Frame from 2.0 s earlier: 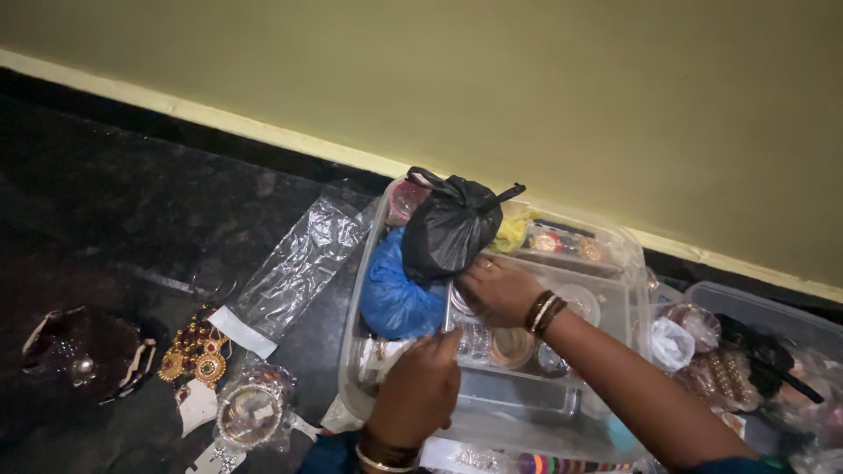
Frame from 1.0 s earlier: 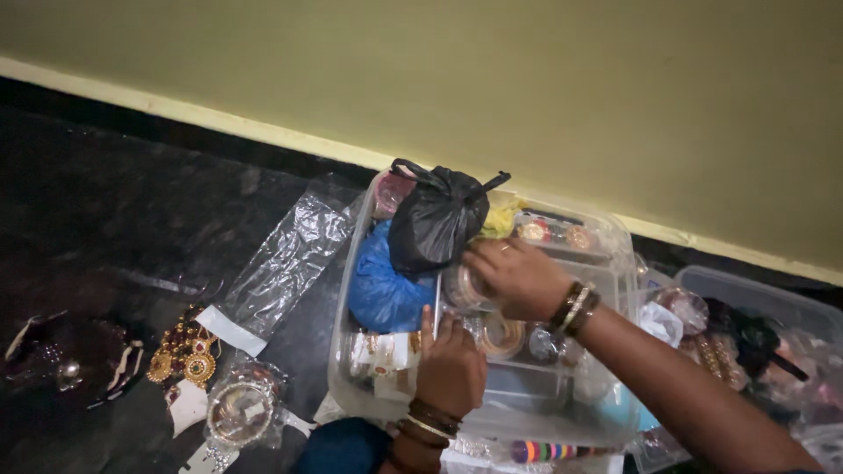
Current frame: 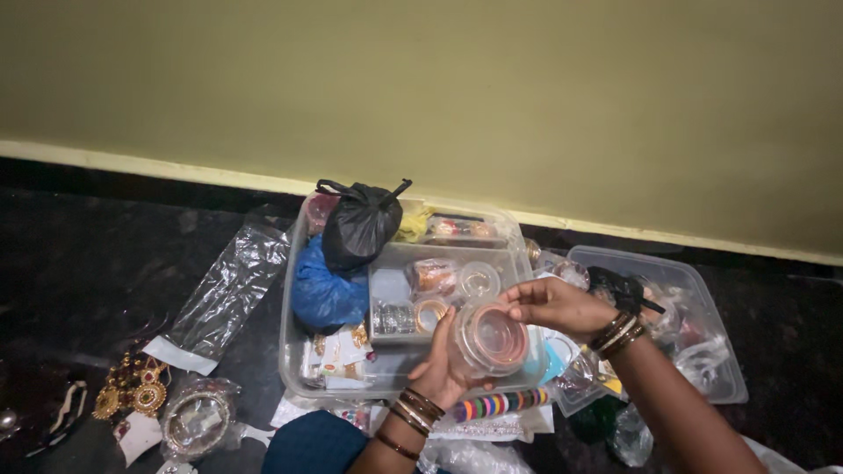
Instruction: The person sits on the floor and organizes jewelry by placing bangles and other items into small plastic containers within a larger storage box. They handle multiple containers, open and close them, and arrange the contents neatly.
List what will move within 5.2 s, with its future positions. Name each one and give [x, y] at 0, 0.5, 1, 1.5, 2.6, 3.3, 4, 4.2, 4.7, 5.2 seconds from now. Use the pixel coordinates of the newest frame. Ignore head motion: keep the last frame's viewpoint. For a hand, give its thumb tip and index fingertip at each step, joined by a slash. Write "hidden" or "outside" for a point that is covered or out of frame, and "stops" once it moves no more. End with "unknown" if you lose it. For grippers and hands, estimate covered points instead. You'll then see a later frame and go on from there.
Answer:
clear round hinged bangle container: [489, 338] [477, 332] [473, 316] [457, 321] [453, 341] [445, 308] [452, 317] [458, 316] [442, 305] [442, 305]
stack of gold and orange bangles: [491, 337] [480, 331] [476, 316] [460, 319] [465, 315] [472, 334] [500, 342] [498, 341] [550, 322] [486, 358]
left hand: [446, 307]/[497, 312] [436, 303]/[487, 314] [426, 305]/[467, 304] [420, 298]/[464, 294] [425, 309]/[443, 304] [440, 313]/[423, 278] [420, 305]/[429, 304] [421, 313]/[424, 303] [411, 308]/[419, 283] [444, 330]/[466, 306]
right hand: [514, 315]/[499, 309] [501, 305]/[491, 305] [508, 277]/[506, 280] [514, 321]/[504, 312] [476, 335]/[477, 329] [493, 321]/[468, 313] [511, 338]/[496, 327] [501, 339]/[489, 328] [530, 330]/[528, 315] [466, 395]/[463, 372]

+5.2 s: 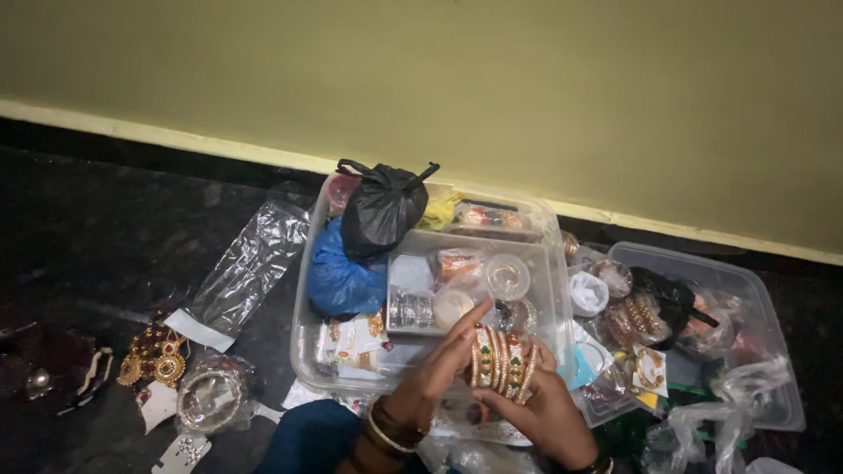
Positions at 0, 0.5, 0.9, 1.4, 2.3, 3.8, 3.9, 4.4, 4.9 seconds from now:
stack of gold and orange bangles: [503, 362] [485, 349] [485, 346] [483, 349] [445, 334] [479, 353] [477, 352] [477, 350] [450, 320]
left hand: [458, 332]/[485, 304] [447, 318]/[483, 297] [437, 330]/[488, 298] [446, 305]/[493, 297] [423, 293]/[469, 292] [448, 311]/[495, 314] [457, 312]/[496, 316] [449, 307]/[494, 312] [414, 287]/[459, 280]
right hand: [479, 398]/[478, 372] [493, 400]/[500, 371] [506, 400]/[514, 373] [496, 391]/[498, 299] [562, 319]/[528, 300] [475, 386]/[481, 320] [475, 388]/[485, 315] [476, 389]/[486, 312] [481, 369]/[497, 283]

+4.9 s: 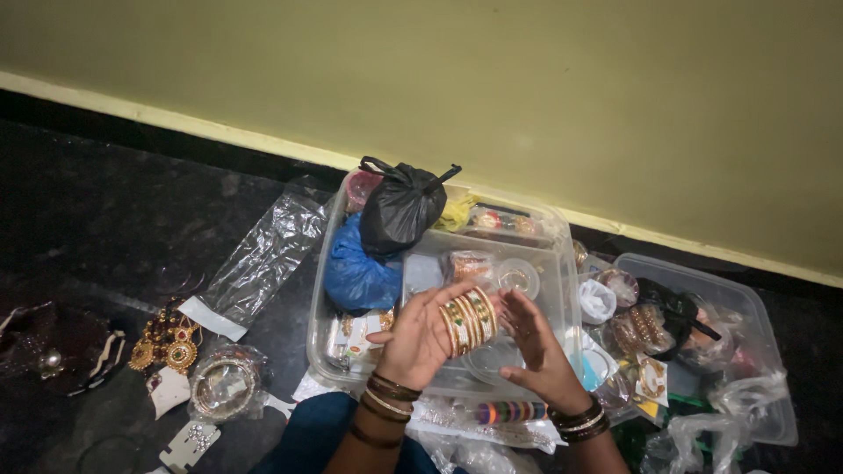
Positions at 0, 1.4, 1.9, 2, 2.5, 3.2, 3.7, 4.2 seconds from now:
stack of gold and orange bangles: [468, 321] [460, 329] [491, 334] [492, 338] [501, 352] [438, 302] [456, 319] [525, 356]
left hand: [433, 287]/[477, 282] [442, 287]/[483, 288] [454, 296]/[495, 298] [458, 300]/[499, 302] [475, 312]/[520, 319] [400, 281]/[436, 262] [423, 298]/[446, 269] [504, 308]/[542, 318]
right hand: [496, 371]/[513, 287] [533, 328]/[518, 309] [496, 362]/[504, 304] [494, 367]/[502, 306] [493, 384]/[491, 308] [566, 337]/[562, 303] [566, 348]/[555, 337] [520, 390]/[513, 302]

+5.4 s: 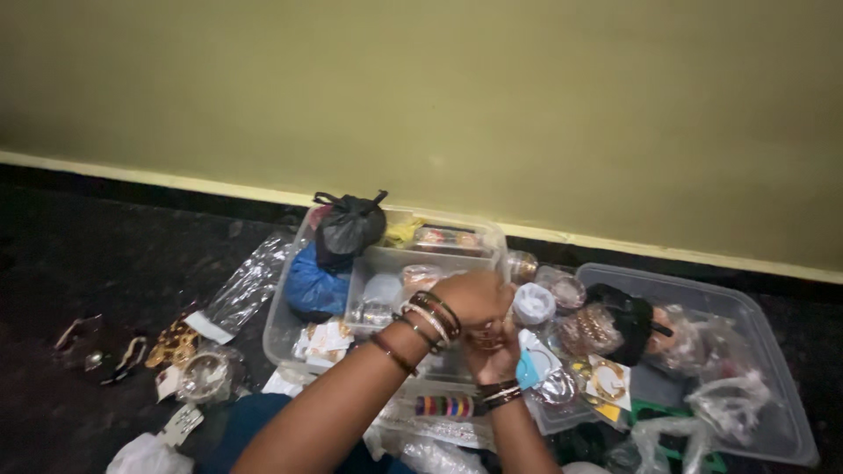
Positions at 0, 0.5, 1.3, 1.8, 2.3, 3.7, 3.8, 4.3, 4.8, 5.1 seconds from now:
clear round hinged bangle container: hidden [420, 336] [429, 349] [425, 352] [430, 357] [436, 320] [442, 317] [443, 339] [385, 357] [394, 366]
stack of gold and orange bangles: [489, 334] [520, 315] [499, 323] [507, 329] [501, 329] [472, 331] [474, 331] [466, 327] [500, 423] [479, 443]
left hand: [511, 288]/[495, 298] [409, 345]/[395, 361] [390, 353]/[398, 351] [388, 355]/[393, 366] [398, 349]/[397, 367] [427, 268]/[437, 287] [431, 271]/[438, 295] [414, 331]/[421, 313] [359, 343]/[401, 336] [371, 348]/[410, 347]
right hand: [511, 323]/[498, 310] [548, 326]/[522, 287] [527, 329]/[497, 296] [539, 342]/[500, 296] [523, 342]/[497, 300] [472, 335]/[463, 316] [477, 337]/[467, 316] [466, 339]/[458, 305] [496, 458]/[485, 406] [468, 454]/[485, 421]

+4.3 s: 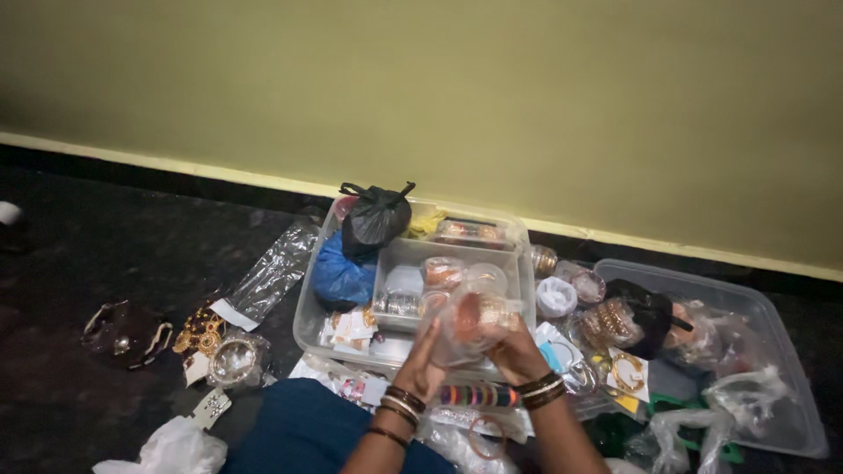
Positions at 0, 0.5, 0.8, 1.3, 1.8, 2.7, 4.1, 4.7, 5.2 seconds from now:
clear round hinged bangle container: [461, 329] [403, 346] [411, 355] [413, 354] [416, 357] [425, 362] [421, 358] [420, 353] [414, 347]
stack of gold and orange bangles: [487, 316] [523, 409] [496, 431] [488, 432] [495, 434] [442, 352] [431, 346] stops
left hand: [434, 321]/[439, 304] [379, 333]/[420, 326] [391, 338]/[429, 337] [388, 340]/[425, 335] [390, 342]/[429, 337] [413, 342]/[450, 344] [402, 338]/[439, 338] [401, 338]/[438, 334] [395, 340]/[430, 332]
right hand: [489, 328]/[477, 295] [520, 443]/[507, 394] [485, 442]/[502, 410] [481, 449]/[493, 403] [490, 456]/[504, 416] [433, 385]/[440, 321] [430, 373]/[436, 330] [421, 368]/[420, 320] [440, 353]/[425, 314]

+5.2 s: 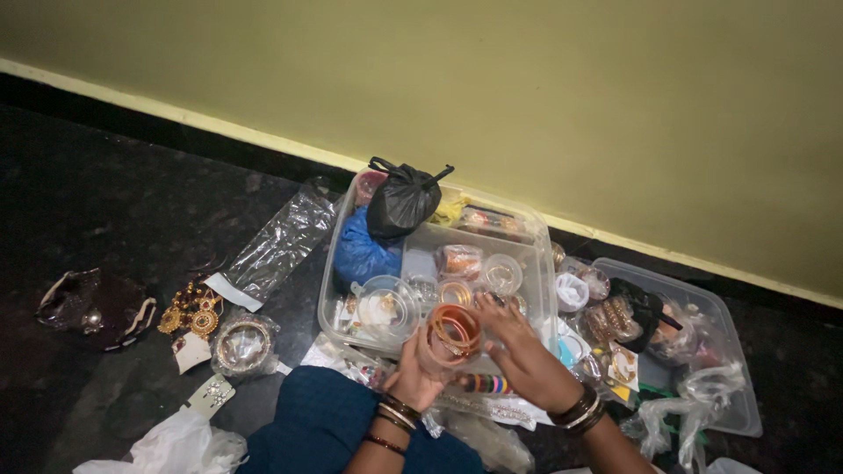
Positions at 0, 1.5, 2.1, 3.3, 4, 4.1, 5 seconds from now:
clear round hinged bangle container: [437, 332] [472, 346] [463, 367] [483, 343] [466, 358] [464, 352] [445, 336]
stack of gold and orange bangles: [452, 333] [480, 353] [466, 366] [490, 344] [466, 355] [464, 352] [446, 336]
left hand: [418, 324]/[453, 317] [436, 325]/[479, 331] [436, 328]/[472, 337] [449, 342]/[441, 307] [451, 346]/[451, 319] [448, 341]/[450, 316] [424, 324]/[438, 311]
right hand: [489, 344]/[473, 304] [478, 290]/[466, 269] [490, 406]/[436, 331] [486, 379]/[504, 304] [476, 399]/[476, 314] [473, 394]/[474, 312] [461, 366]/[451, 295]

